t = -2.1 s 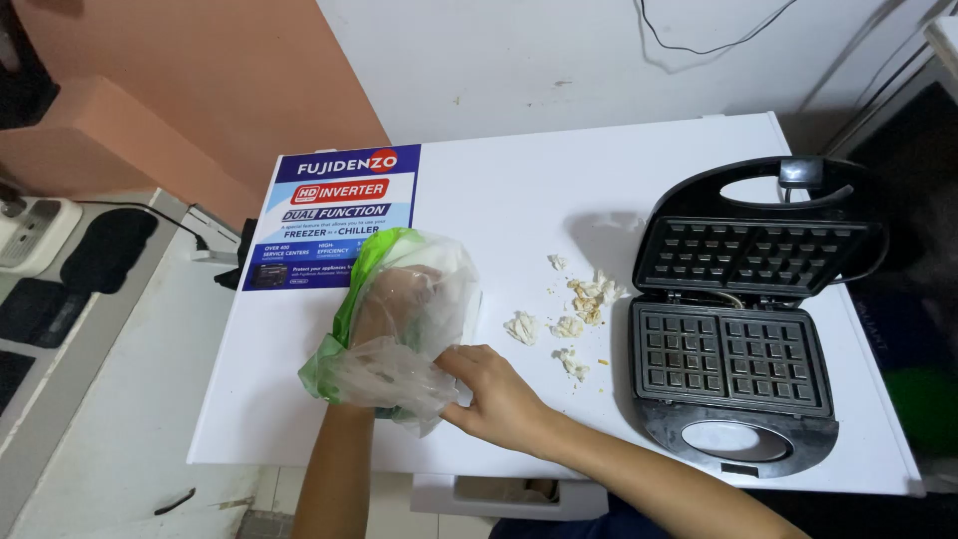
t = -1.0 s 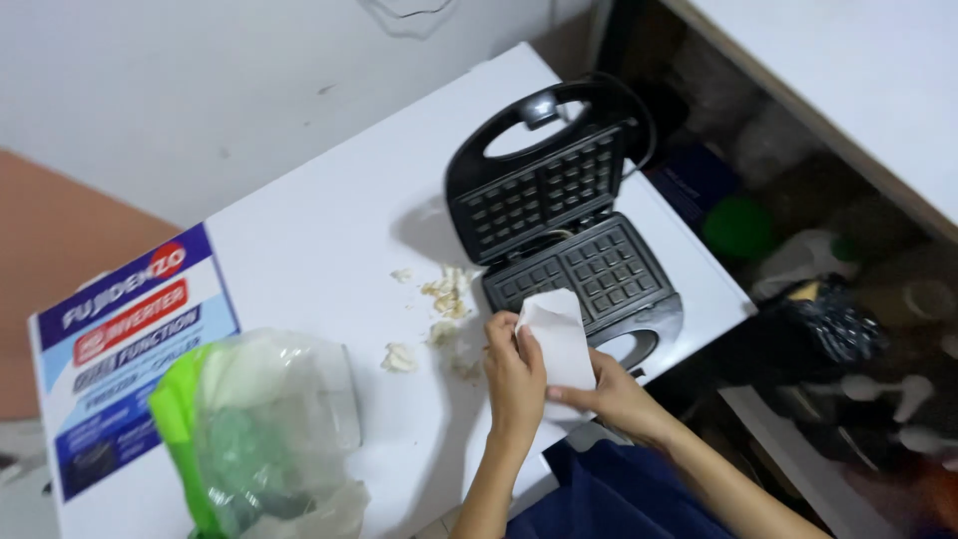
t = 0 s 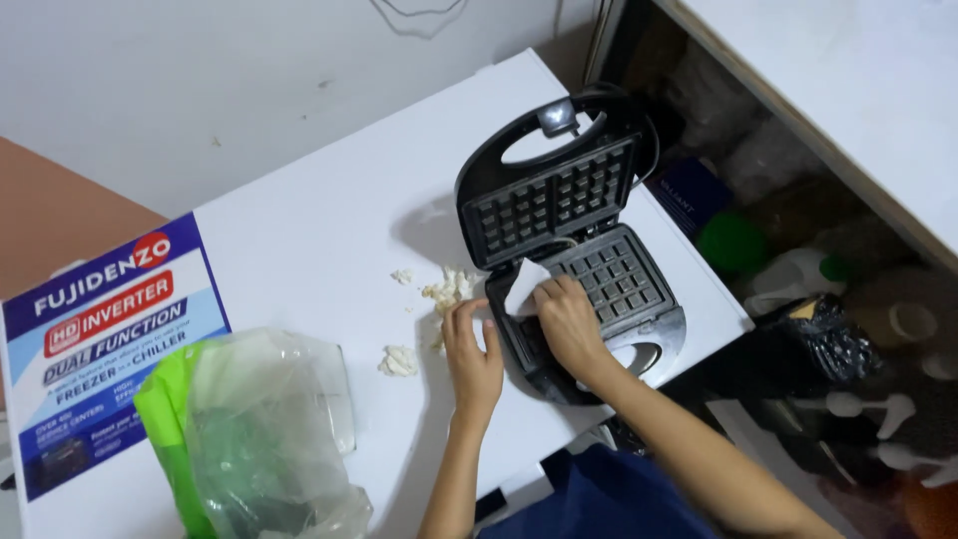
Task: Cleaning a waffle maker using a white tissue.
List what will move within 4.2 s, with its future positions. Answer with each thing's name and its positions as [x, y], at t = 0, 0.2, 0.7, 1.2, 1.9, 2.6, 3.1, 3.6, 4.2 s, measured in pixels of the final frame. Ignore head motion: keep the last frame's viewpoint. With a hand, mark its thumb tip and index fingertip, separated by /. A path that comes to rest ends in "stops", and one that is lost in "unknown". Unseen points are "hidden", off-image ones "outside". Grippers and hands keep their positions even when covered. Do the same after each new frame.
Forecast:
white tissue: [525, 287] [544, 266] [472, 288] [440, 297] [465, 260] [521, 274] [579, 307] [550, 327] [532, 335]
left hand: [489, 319]/[484, 301] [487, 317]/[479, 299] [460, 331]/[459, 318] [452, 328]/[441, 315] [455, 321]/[446, 305] [503, 310]/[506, 286] [509, 308]/[506, 278] [504, 305]/[507, 283] [447, 338]/[445, 325]
right hand: [547, 305]/[542, 295] [548, 290]/[539, 286] [486, 293]/[476, 292] [464, 312]/[463, 320] [493, 285]/[494, 283] [537, 301]/[532, 282] [588, 325]/[580, 316] [558, 347]/[558, 337] [555, 357]/[542, 341]

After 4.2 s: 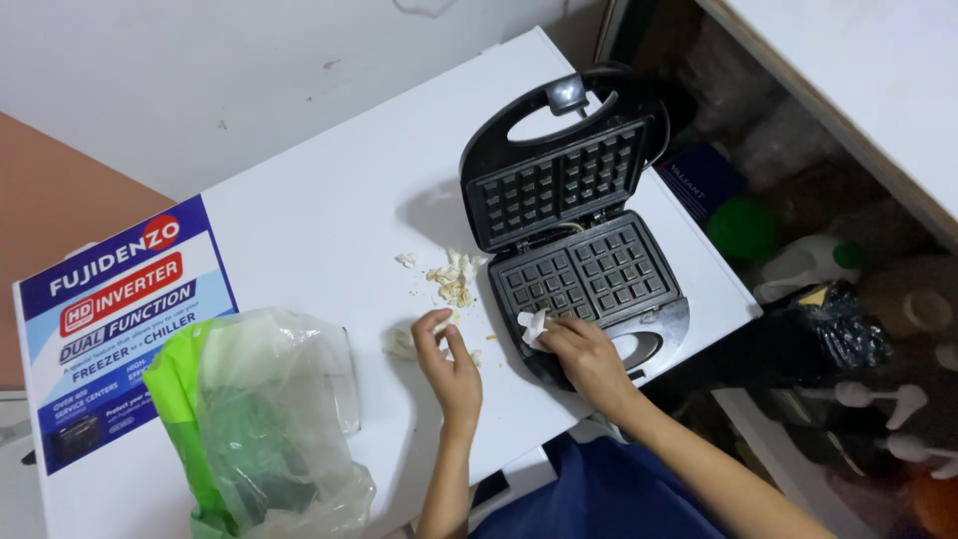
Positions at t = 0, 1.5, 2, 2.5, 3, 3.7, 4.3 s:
white tissue: [534, 326] [513, 317] [595, 306] [518, 331] [531, 330] [606, 302] [600, 293]
left hand: [450, 328]/[447, 314] [475, 334]/[469, 316] [470, 337]/[464, 318] [466, 334]/[461, 316] [506, 340]/[504, 322] [579, 297]/[584, 284] [493, 315]/[492, 281]
right hand: [557, 348]/[544, 332] [522, 340]/[518, 331] [606, 319]/[596, 302] [535, 345]/[527, 333] [547, 354]/[542, 342] [613, 313]/[605, 306] [597, 307]/[603, 299]

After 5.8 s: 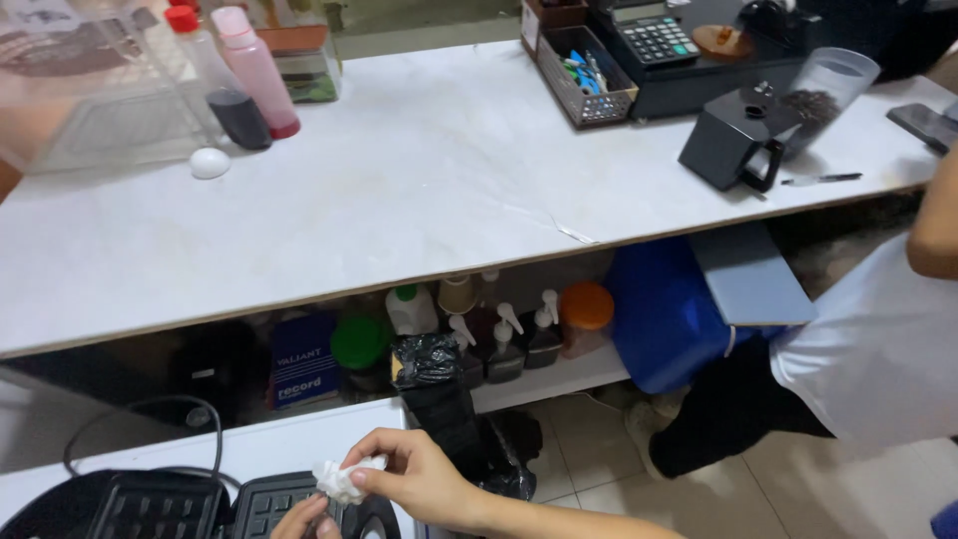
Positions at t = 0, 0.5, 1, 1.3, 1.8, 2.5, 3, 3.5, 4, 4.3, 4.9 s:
white tissue: [340, 481] outside outside outside outside outside outside outside outside outside outside
black waffle maker: [232, 509] [232, 509] outside outside outside outside outside outside outside stops
left hand: [324, 515]/[323, 501] outside outside outside outside outside outside outside outside stops
right hand: [355, 479]/[346, 470] outside outside outside outside outside outside [309, 521]/[302, 538] outside outside outside

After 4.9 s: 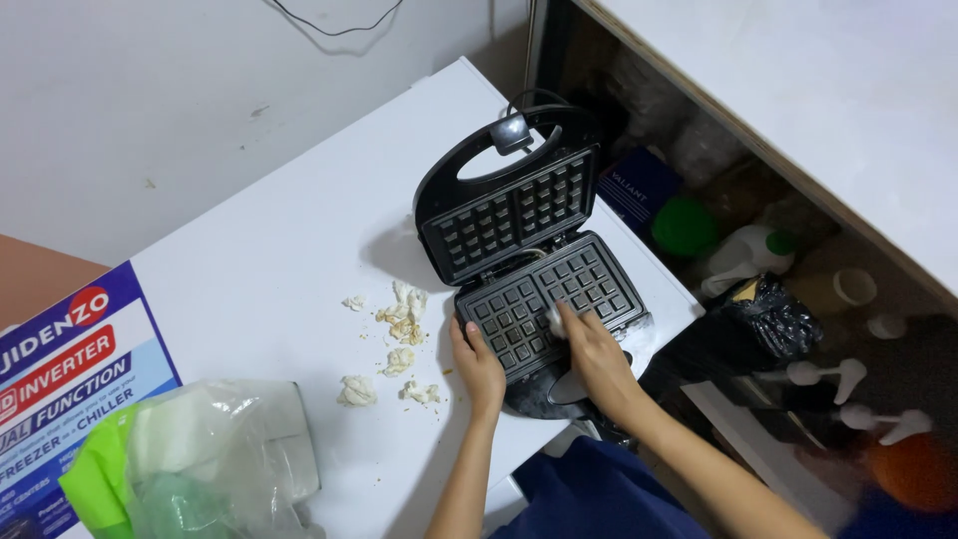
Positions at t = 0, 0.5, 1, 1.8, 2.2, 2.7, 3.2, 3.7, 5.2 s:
white tissue: [557, 319] [528, 271] [577, 241] [591, 318] [601, 243] [597, 264] [594, 244] [580, 242] [566, 318]
left hand: [471, 324]/[461, 307] [470, 321]/[461, 306] [469, 326]/[457, 312] [467, 328]/[445, 316] [467, 330]/[448, 318] [470, 330]/[449, 319] [469, 329]/[449, 318] [468, 328]/[451, 317] [561, 342]/[552, 319]
right hand: [582, 346]/[562, 298] [542, 282]/[536, 246] [576, 260]/[568, 253] [597, 315]/[602, 318] [606, 244]/[601, 234] [606, 274]/[601, 261] [603, 250]/[602, 243] [589, 258]/[582, 240] [574, 326]/[576, 310]

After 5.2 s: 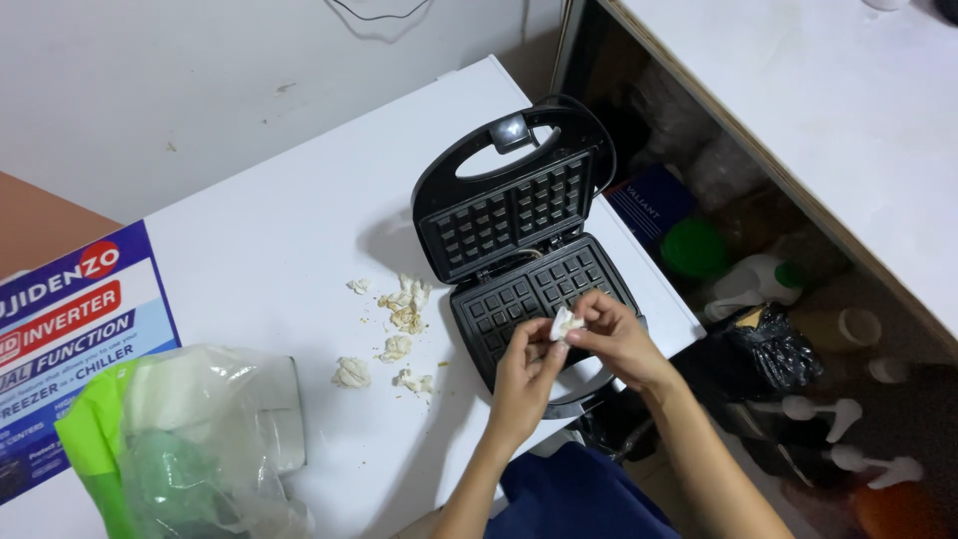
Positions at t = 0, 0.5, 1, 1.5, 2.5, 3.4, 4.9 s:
white tissue: [564, 323] [526, 340] [616, 300] [506, 281] [534, 325] [528, 312] [472, 290]
left hand: [557, 346]/[550, 323] [526, 353]/[531, 343] [459, 329]/[449, 306] [479, 327]/[464, 311] [468, 320]/[456, 304] stops
right hand: [572, 331]/[575, 317] [541, 360]/[534, 344] [614, 308]/[613, 294] [507, 286]/[508, 281] [537, 327]/[535, 322] [525, 302]/[530, 301] [478, 296]/[481, 295]

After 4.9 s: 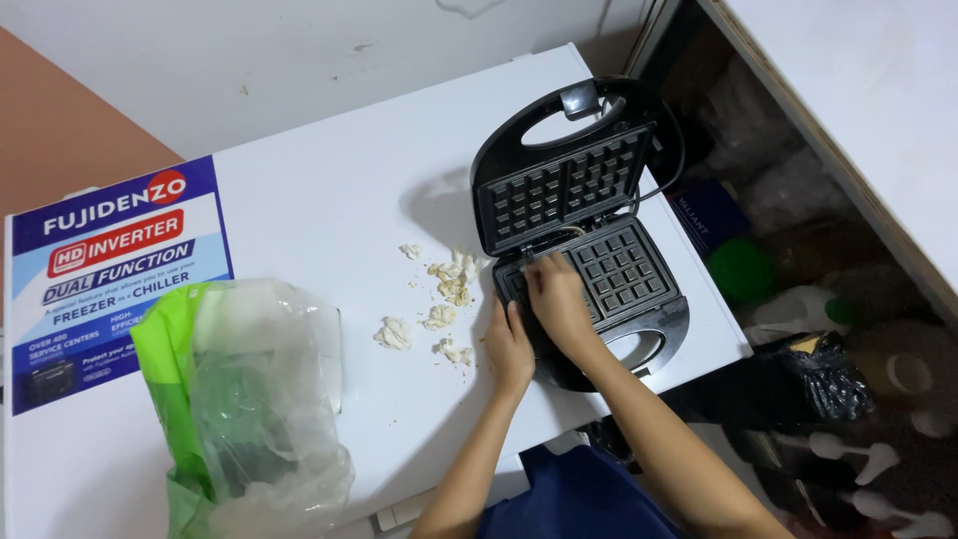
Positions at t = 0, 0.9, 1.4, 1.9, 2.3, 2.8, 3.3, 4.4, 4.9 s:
white tissue: [527, 269] [548, 324] [616, 285] [594, 250] [594, 245] [627, 244] [629, 280] [630, 291] [653, 271]
right hand: [532, 277]/[535, 276] [555, 332]/[555, 324] [620, 282]/[611, 282] [600, 257]/[601, 253] [603, 269]/[603, 257] [633, 250]/[638, 251] [636, 290]/[632, 286] [637, 292]/[637, 289] [656, 273]/[654, 271]

